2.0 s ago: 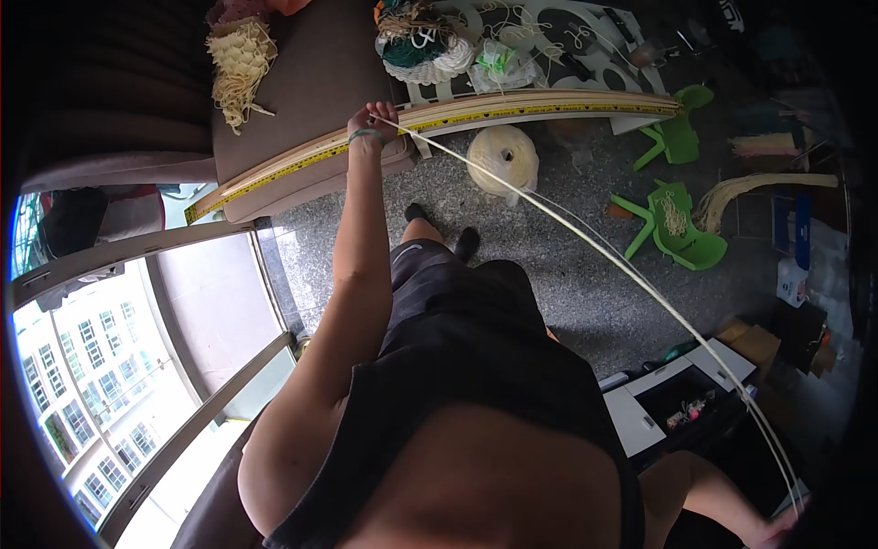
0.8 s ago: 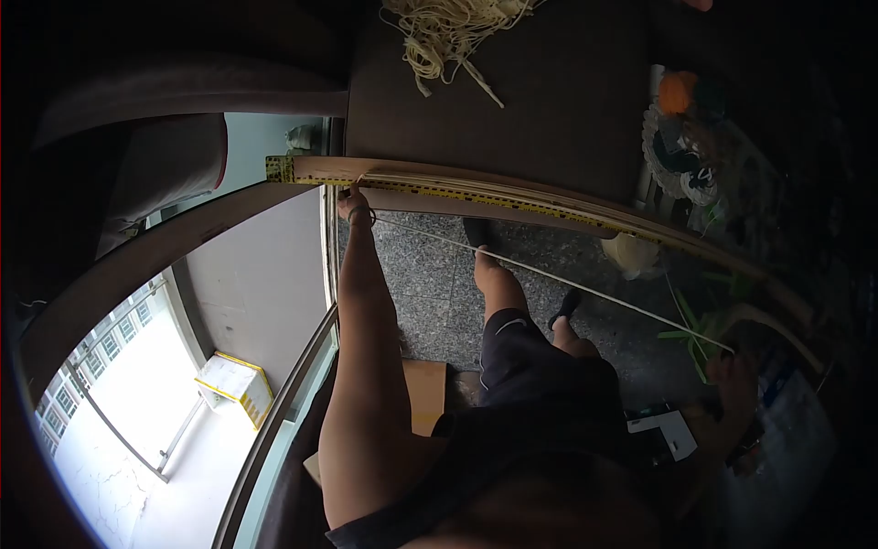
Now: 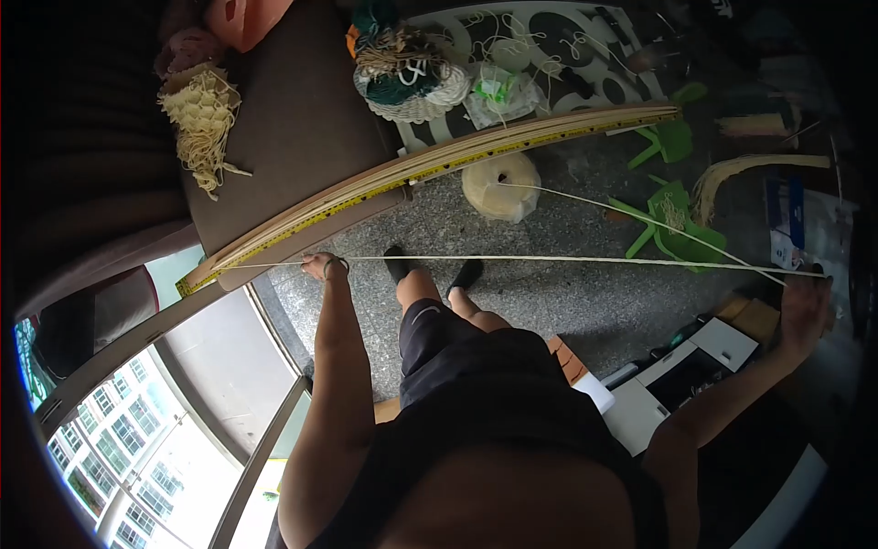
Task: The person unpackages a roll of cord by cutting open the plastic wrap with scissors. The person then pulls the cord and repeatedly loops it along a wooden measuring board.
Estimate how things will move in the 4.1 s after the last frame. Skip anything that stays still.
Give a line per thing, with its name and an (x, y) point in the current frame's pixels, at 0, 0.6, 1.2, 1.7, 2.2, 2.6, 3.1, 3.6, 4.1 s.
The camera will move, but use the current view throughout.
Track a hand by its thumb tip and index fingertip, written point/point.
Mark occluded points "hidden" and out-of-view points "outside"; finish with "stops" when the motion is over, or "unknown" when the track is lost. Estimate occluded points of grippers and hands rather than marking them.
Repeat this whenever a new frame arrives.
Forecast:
cream cord: (562, 259) (646, 175) (658, 143) (653, 128) (633, 152) (628, 233) (679, 234) (569, 150) (363, 194)
left hand: (307, 255)/(313, 261) (395, 218)/(394, 229) (462, 187)/(444, 205) (549, 137)/(519, 137) (631, 167)/(619, 167) (581, 206)/(595, 215) (494, 180)/(511, 172) (331, 157)/(336, 157) (309, 186)/(306, 188)
right hand: (827, 294)/(822, 277) (798, 170)/(791, 161) (696, 114)/(694, 114) (656, 97)/(656, 101) (621, 178)/(620, 178) (665, 247)/(653, 256) (808, 302)/(783, 289) unknown

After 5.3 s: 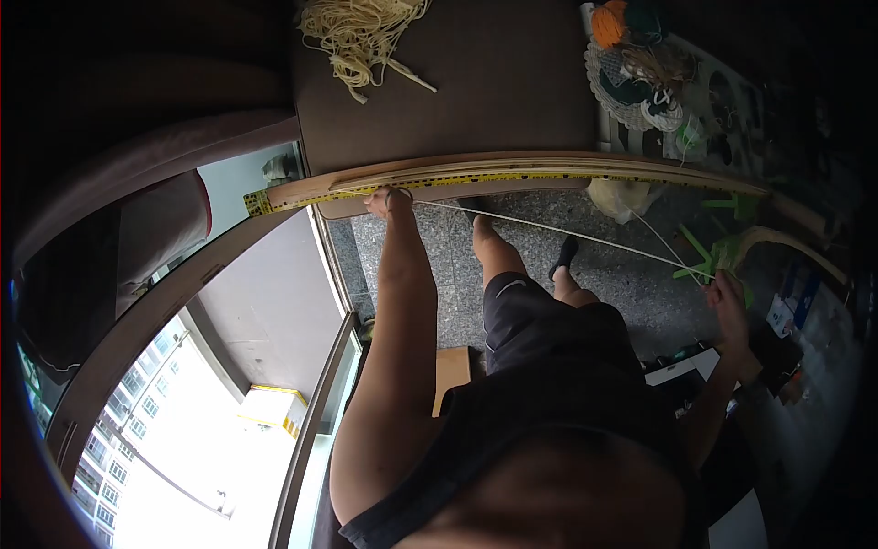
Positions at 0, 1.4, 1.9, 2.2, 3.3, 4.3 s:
cream cord: (562, 231) (770, 259) (757, 208) (742, 195) (747, 200) (749, 207)
left hand: (371, 194)/(377, 198) (618, 211)/(603, 197) (686, 229)/(675, 226) (718, 235)/(705, 229) (730, 193)/(731, 188) (750, 195)/(750, 194)
right hand: (719, 273)/(716, 291) (821, 298)/(822, 292) (777, 206)/(776, 207) (764, 180)/(763, 182) (742, 205)/(741, 208) (746, 214)/(744, 215)

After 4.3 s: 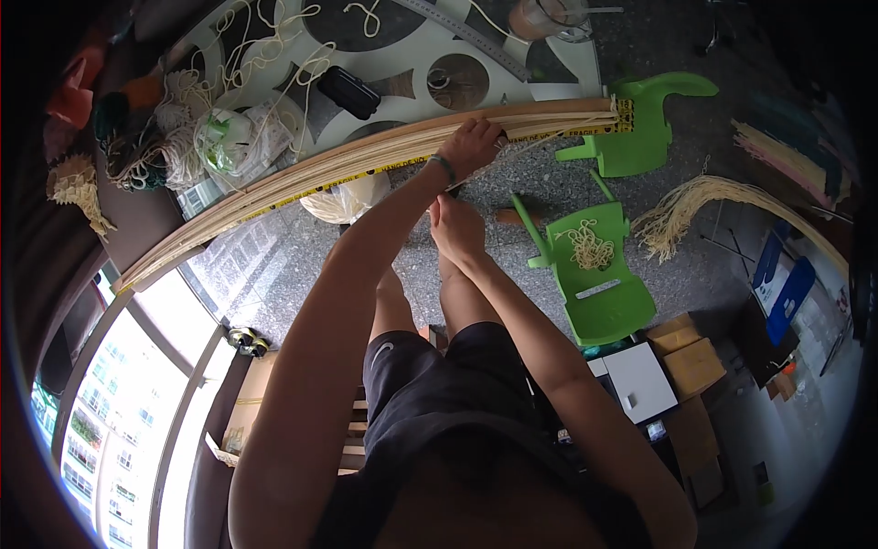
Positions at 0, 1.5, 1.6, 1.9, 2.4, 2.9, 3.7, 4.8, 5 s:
cream cord: (466, 180) (469, 182) (469, 182) (470, 182) (473, 184) (476, 181) (473, 180) (452, 177) (434, 173)
left hand: (497, 145)/(499, 141) (442, 141)/(423, 139) (442, 142)/(425, 139) (441, 151)/(428, 140) (438, 146)/(425, 135) (439, 147)/(427, 136) (439, 146)/(425, 139) (462, 143)/(449, 149) (487, 148)/(467, 148)
right hand: (434, 205)/(440, 208) (434, 205)/(442, 212) (434, 204)/(442, 212) (435, 204)/(442, 212) (436, 207)/(443, 214) (439, 208)/(445, 214) (435, 206)/(442, 214) (420, 202)/(428, 208) (399, 203)/(406, 205)

